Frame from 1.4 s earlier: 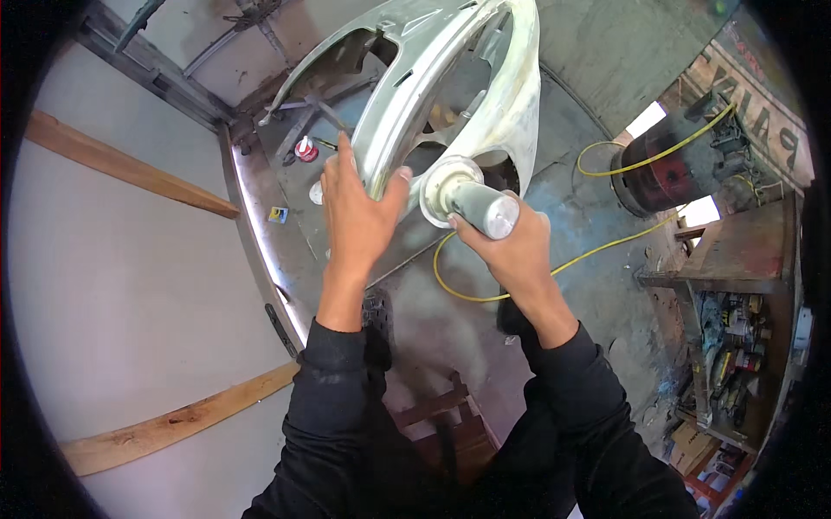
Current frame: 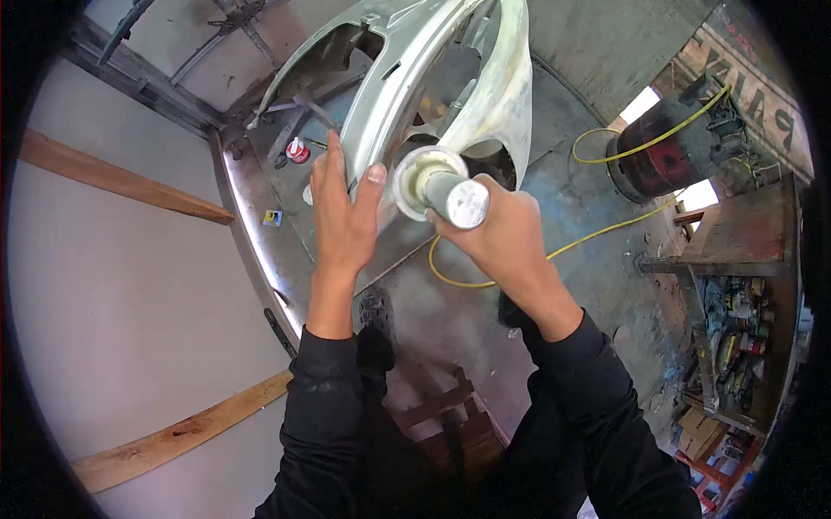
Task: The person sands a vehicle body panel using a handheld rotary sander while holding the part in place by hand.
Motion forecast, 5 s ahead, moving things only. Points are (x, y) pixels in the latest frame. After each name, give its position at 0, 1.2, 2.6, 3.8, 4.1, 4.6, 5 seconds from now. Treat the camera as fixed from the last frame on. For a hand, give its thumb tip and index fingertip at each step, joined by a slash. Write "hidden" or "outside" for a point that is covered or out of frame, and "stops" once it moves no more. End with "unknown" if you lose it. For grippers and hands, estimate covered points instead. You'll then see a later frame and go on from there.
handheld rotary sander: (447, 193) (436, 198) (430, 200) (462, 198) (471, 194) stops
right hand: (431, 222)/(460, 200) (428, 222)/(458, 200) (428, 224)/(454, 198) (446, 217)/(472, 204) (453, 212)/(479, 203) stops

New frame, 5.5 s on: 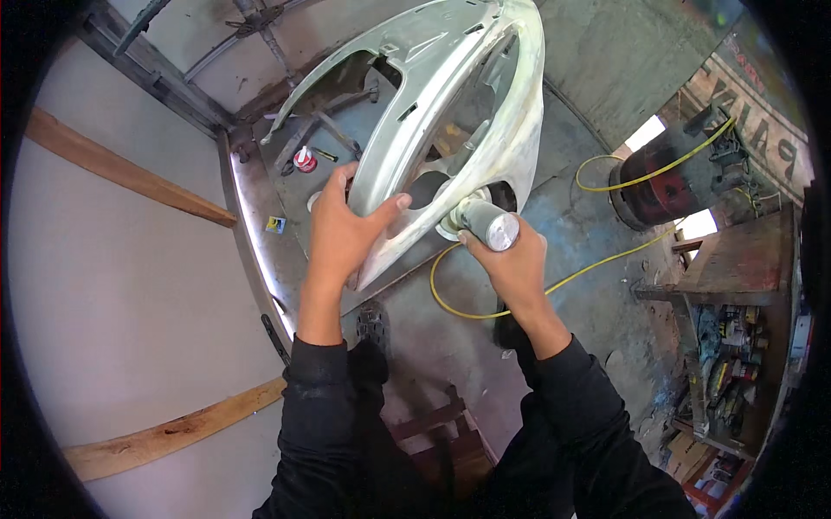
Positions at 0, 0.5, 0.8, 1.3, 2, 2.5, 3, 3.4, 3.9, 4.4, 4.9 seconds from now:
handheld rotary sander: (482, 219) (510, 226) (500, 240) (478, 219) (457, 235) (455, 236) (452, 238) (449, 239) (453, 232) (456, 233) (461, 222)
white vehicle body panel: (431, 101) (454, 104) (459, 99) (447, 107) (441, 108) (434, 111) stops
left hand: (404, 205)/(354, 164) (423, 199)/(384, 180) (435, 197)/(396, 176) (437, 203)/(394, 181) (430, 202)/(387, 181) (423, 201)/(381, 181) (406, 193)/(379, 183) stops
right hand: (461, 235)/(486, 228) (492, 242)/(512, 228) (486, 257)/(509, 243) (467, 239)/(493, 223) (448, 255)/(473, 236) (445, 252)/(471, 236) (442, 257)/(468, 241) (439, 258)/(465, 240) (442, 253)/(467, 234) (444, 252)/(469, 236) (445, 245)/(471, 229)

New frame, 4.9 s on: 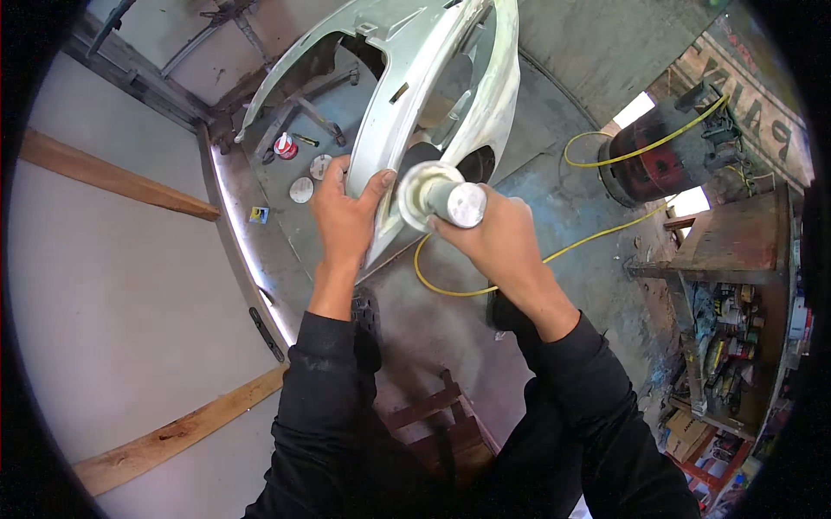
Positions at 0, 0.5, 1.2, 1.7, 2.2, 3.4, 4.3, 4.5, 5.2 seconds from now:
handheld rotary sander: (449, 200) (448, 201) (441, 198) (433, 207) (449, 189) (461, 180) (473, 168) (443, 200) (459, 176)
right hand: (432, 224)/(460, 207) (434, 224)/(459, 205) (430, 220)/(458, 204) (427, 228)/(454, 210) (437, 212)/(466, 197) (451, 202)/(480, 184) (455, 195)/(483, 178) (441, 219)/(467, 197) (445, 197)/(469, 180)

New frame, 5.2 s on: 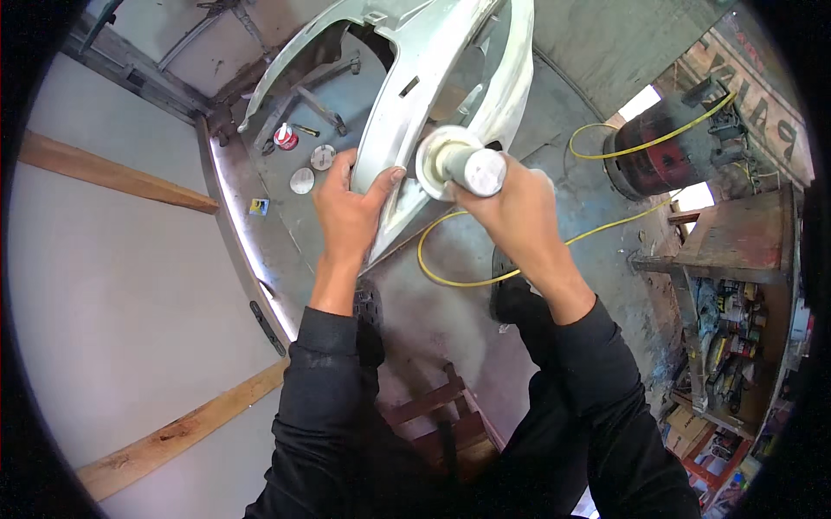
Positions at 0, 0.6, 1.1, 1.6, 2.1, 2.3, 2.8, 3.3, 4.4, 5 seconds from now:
handheld rotary sander: (466, 166) (456, 178) (447, 189) (445, 194) (469, 174) (453, 186) (456, 181) (466, 172) (469, 191) (453, 192)
white vehicle body panel: (425, 79) (420, 82) (422, 80) (423, 81) (432, 80) (432, 79) (443, 79) (449, 77) (404, 74) (396, 73)
left hand: (394, 169)/(369, 156) (394, 169)/(366, 158) (392, 169)/(366, 154) (397, 164)/(368, 154) (410, 158)/(382, 148) (412, 160)/(383, 149) (431, 158)/(396, 147) (436, 159)/(399, 146) (381, 155)/(354, 145) (416, 164)/(321, 128)
right hand: (451, 187)/(476, 170) (446, 198)/(472, 181) (440, 210)/(465, 189) (441, 214)/(470, 189) (452, 204)/(483, 182) (454, 204)/(484, 189) (453, 201)/(487, 186) (463, 197)/(490, 186) (455, 212)/(478, 198) (443, 213)/(465, 205)

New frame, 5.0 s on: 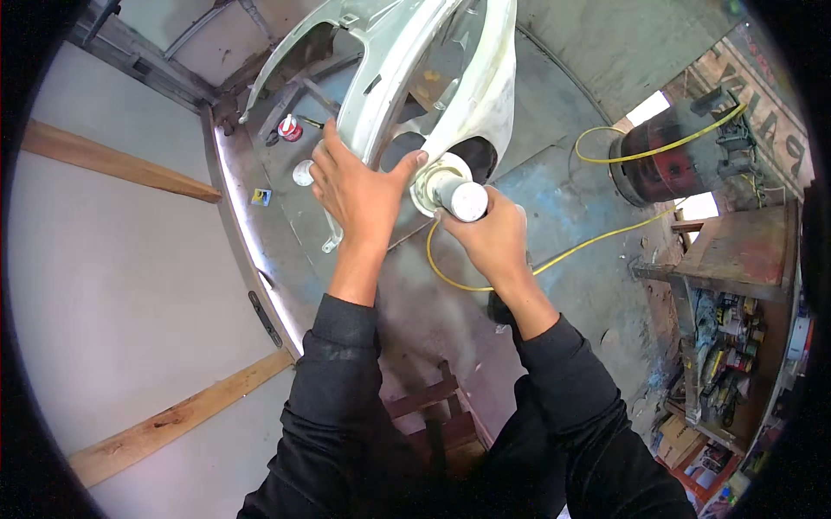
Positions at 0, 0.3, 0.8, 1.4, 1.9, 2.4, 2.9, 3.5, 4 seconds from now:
handheld rotary sander: (454, 192) (465, 186) (461, 190) (482, 175) (476, 174) (463, 183) (468, 183) (466, 180) (471, 174)
white vehicle body panel: (401, 70) (404, 75) (401, 78) (414, 56) (411, 55) (406, 58) (408, 58) (402, 58) (394, 62)
left hand: (418, 162)/(325, 123) (407, 171)/(326, 120) (410, 168)/(329, 124) (364, 162)/(340, 114) (385, 171)/(335, 128) (416, 168)/(326, 127) (417, 164)/(327, 125) (391, 158)/(327, 121) (427, 198)/(417, 139)
right hand: (444, 213)/(467, 205) (450, 203)/(473, 200) (446, 207)/(471, 202) (462, 190)/(484, 181) (458, 190)/(479, 183) (446, 200)/(469, 194) (449, 199)/(471, 191) (448, 196)/(472, 186) (449, 188)/(468, 181)

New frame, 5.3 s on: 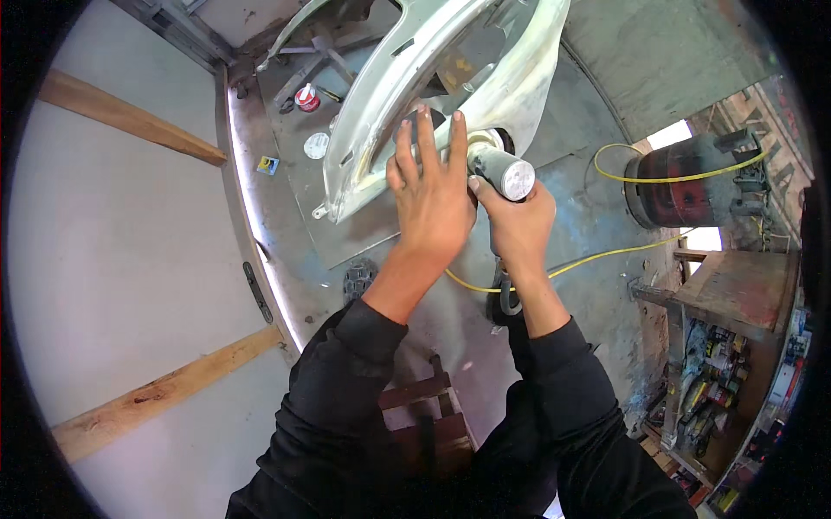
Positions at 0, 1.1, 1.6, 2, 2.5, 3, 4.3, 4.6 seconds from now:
handheld rotary sander: (500, 169) (505, 157) (507, 157) (514, 160) (509, 183) (520, 184) (503, 180) (494, 188)
white vehicle body panel: (428, 54) (430, 50) (428, 51) (440, 47) (480, 62) (483, 65) (477, 68) (475, 65)
left hand: (456, 188)/(455, 119) (402, 242)/(381, 174) (384, 222)/(358, 169) (382, 155)/(372, 154) (437, 163)/(421, 161) (445, 166)/(430, 163) (437, 161)/(426, 161) (433, 161)/(422, 161)
right hand: (474, 180)/(489, 170) (483, 169)/(497, 165) (487, 167)/(500, 161) (496, 173)/(508, 165) (490, 203)/(517, 193) (500, 203)/(522, 187) (487, 200)/(515, 189) (481, 205)/(510, 194)

